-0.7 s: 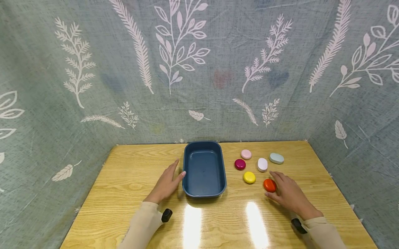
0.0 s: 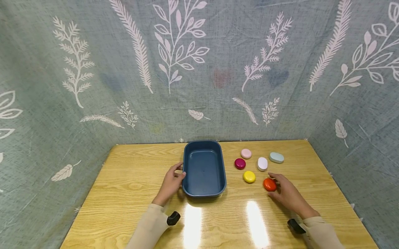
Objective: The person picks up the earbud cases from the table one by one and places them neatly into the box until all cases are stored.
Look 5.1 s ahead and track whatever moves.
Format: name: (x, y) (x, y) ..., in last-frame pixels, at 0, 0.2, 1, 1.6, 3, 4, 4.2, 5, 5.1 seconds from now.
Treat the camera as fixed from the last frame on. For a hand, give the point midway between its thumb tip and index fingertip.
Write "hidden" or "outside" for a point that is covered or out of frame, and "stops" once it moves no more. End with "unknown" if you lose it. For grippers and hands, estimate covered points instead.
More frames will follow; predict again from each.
orange round earbud case: (269, 185) (269, 185) (267, 184) (261, 177) (236, 166) (213, 167) (209, 167) (201, 167) (200, 167)
right hand: (264, 185) (264, 185) (262, 185) (256, 179) (231, 168) (207, 170) (204, 169) (195, 169) (194, 169)

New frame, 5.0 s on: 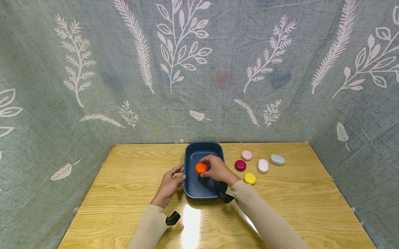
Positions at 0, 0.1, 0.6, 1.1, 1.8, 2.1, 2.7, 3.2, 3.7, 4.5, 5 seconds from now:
right hand: (195, 170) (195, 171) (192, 173) (192, 175) (196, 170) (201, 165) (220, 159) (234, 161) (246, 166) (249, 177) (245, 179)

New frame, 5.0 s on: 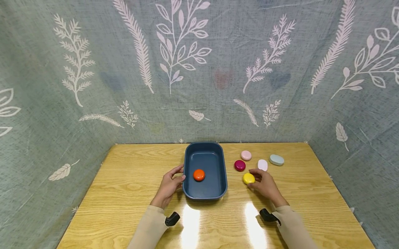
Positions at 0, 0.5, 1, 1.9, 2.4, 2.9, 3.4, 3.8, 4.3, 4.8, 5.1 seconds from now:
yellow round earbud case: (249, 178) (248, 179) (247, 176) (241, 167) (235, 163) (228, 162) (221, 160) (216, 160) (210, 159) (205, 158) (203, 158)
right hand: (245, 179) (243, 181) (242, 178) (236, 168) (231, 165) (224, 162) (216, 162) (210, 162) (204, 161) (199, 159) (197, 159)

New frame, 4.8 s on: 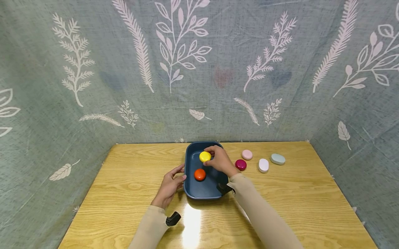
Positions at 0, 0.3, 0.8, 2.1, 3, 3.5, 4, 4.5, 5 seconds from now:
right hand: (199, 158) (197, 158) (196, 161) (203, 154) (233, 155) (240, 160) (240, 164) (239, 165) (237, 165)

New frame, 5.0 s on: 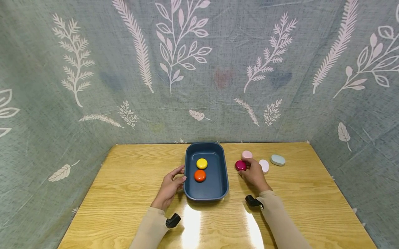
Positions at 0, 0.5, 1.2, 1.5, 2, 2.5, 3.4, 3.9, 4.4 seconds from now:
magenta round earbud case: (241, 165) (240, 166) (239, 161) (237, 158) (231, 157) (225, 156) (212, 158) (206, 160) (199, 160)
right hand: (237, 166) (236, 167) (235, 162) (232, 159) (227, 158) (219, 157) (206, 159) (200, 161) (193, 162)

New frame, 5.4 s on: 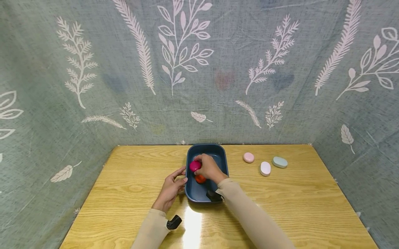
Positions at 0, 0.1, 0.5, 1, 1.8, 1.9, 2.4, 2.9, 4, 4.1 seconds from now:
right hand: (189, 168) (189, 169) (189, 169) (191, 167) (215, 158) (218, 157) (231, 157) (241, 158) (249, 158) (248, 157)

